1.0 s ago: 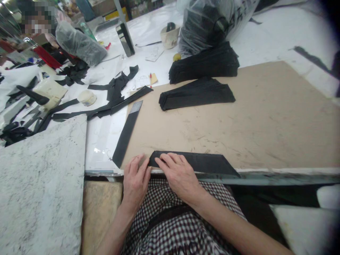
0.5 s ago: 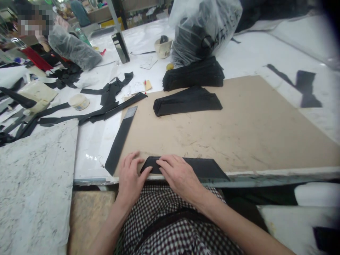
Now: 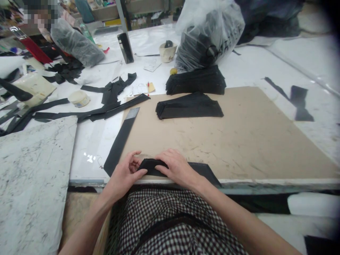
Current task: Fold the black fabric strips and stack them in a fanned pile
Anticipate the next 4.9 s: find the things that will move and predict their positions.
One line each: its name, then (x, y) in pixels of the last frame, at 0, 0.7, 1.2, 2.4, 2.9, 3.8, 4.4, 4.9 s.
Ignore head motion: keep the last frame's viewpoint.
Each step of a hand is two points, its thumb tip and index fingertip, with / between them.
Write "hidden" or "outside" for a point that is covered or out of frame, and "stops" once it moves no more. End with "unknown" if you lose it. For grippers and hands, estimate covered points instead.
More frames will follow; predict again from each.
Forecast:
black fabric strip with folded edges: (178, 171) (171, 170) (171, 171) (178, 171) (183, 172) (187, 173) stops
left hand: (145, 169)/(141, 154) (142, 163)/(147, 161) (151, 168)/(154, 163) (173, 169)/(178, 162) (178, 172)/(184, 167) (197, 169)/(198, 165) (196, 171)/(197, 168) (193, 175)/(200, 166)
right hand: (156, 168)/(155, 162) (159, 164)/(155, 162) (162, 167)/(157, 163) (185, 169)/(178, 165) (201, 171)/(196, 167) (207, 171)/(206, 167) (207, 172)/(203, 169) (210, 177)/(201, 164)

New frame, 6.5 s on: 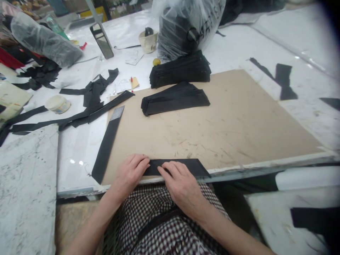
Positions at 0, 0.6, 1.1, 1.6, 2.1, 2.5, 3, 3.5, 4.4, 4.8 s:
left hand: (147, 167)/(151, 162) (148, 166)/(151, 161) (151, 165)/(154, 158) (152, 160)/(153, 159) (164, 162)/(166, 159) (165, 161)/(166, 159) (154, 161)/(157, 159) (149, 168)/(156, 161) (137, 167)/(141, 159) (136, 168)/(139, 164)
right hand: (166, 178)/(159, 169) (165, 179)/(160, 168) (164, 180)/(159, 168) (165, 183)/(159, 171) (165, 183)/(159, 172) (166, 184)/(159, 172) (165, 162)/(163, 158) (167, 168)/(163, 161) (157, 165)/(158, 162) (149, 167)/(144, 163)

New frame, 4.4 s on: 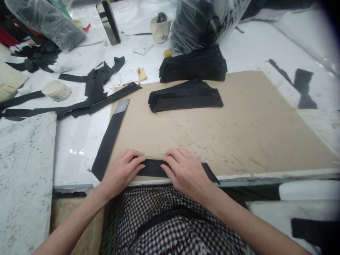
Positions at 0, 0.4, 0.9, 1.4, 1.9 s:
black fabric strip with folded edges: (167, 169) (168, 170) (169, 170) (167, 169) (177, 170)
left hand: (142, 166)/(146, 159) (140, 168)/(144, 164) (139, 171)/(146, 161) (139, 173)/(144, 163) (155, 171)/(159, 162)
right hand: (163, 166)/(164, 164) (155, 168)/(149, 162) (153, 171)/(147, 160) (176, 174)/(169, 162) (199, 174)/(194, 164)

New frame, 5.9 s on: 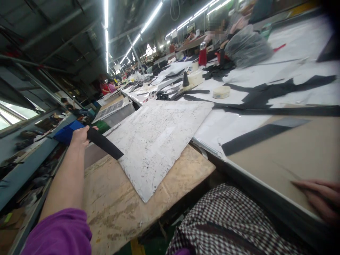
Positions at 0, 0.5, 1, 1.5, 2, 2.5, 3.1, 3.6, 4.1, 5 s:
wide black fabric strip: (105, 144) (133, 98) (296, 128) outside outside outside outside stops
black strip with gray-marked tip: (255, 137) (255, 137) (255, 137) (255, 137) (255, 137) (255, 137) (247, 143) (253, 138) (258, 136) outside
left hand: (93, 121)/(95, 121) (134, 73)/(137, 83) unknown

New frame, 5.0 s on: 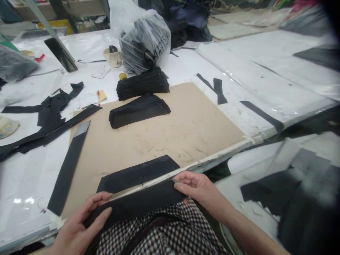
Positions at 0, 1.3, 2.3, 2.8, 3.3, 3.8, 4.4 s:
black strip with gray-marked tip: (135, 204) (136, 169) (132, 176) (131, 176) (136, 175) (139, 174) (136, 174)
left hand: (107, 210)/(108, 196) (116, 185)/(112, 175) (109, 183)/(106, 173) (109, 183)/(106, 174) (114, 194)/(121, 182) (118, 191)/(121, 181) (118, 190)/(122, 181)
right hand: (175, 185)/(175, 184) (172, 163)/(173, 160) stops

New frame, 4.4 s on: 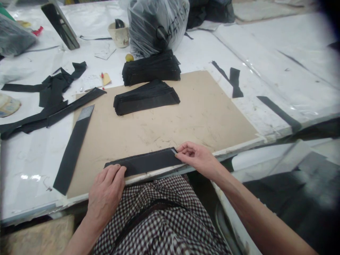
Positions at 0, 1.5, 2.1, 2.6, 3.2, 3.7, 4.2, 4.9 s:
black strip with gray-marked tip: (142, 164) (139, 166) (140, 165) (140, 166) (136, 166) stops
left hand: (122, 177)/(126, 168) (154, 177)/(157, 169) (161, 164)/(167, 159) (171, 168)/(176, 159) stops
right hand: (177, 155)/(178, 153) (178, 156)/(178, 154) (178, 157)/(178, 154) (185, 151)/(184, 152) (182, 153)/(184, 156) (182, 154)/(185, 158) (184, 155)/(184, 157) (184, 154)/(182, 154)

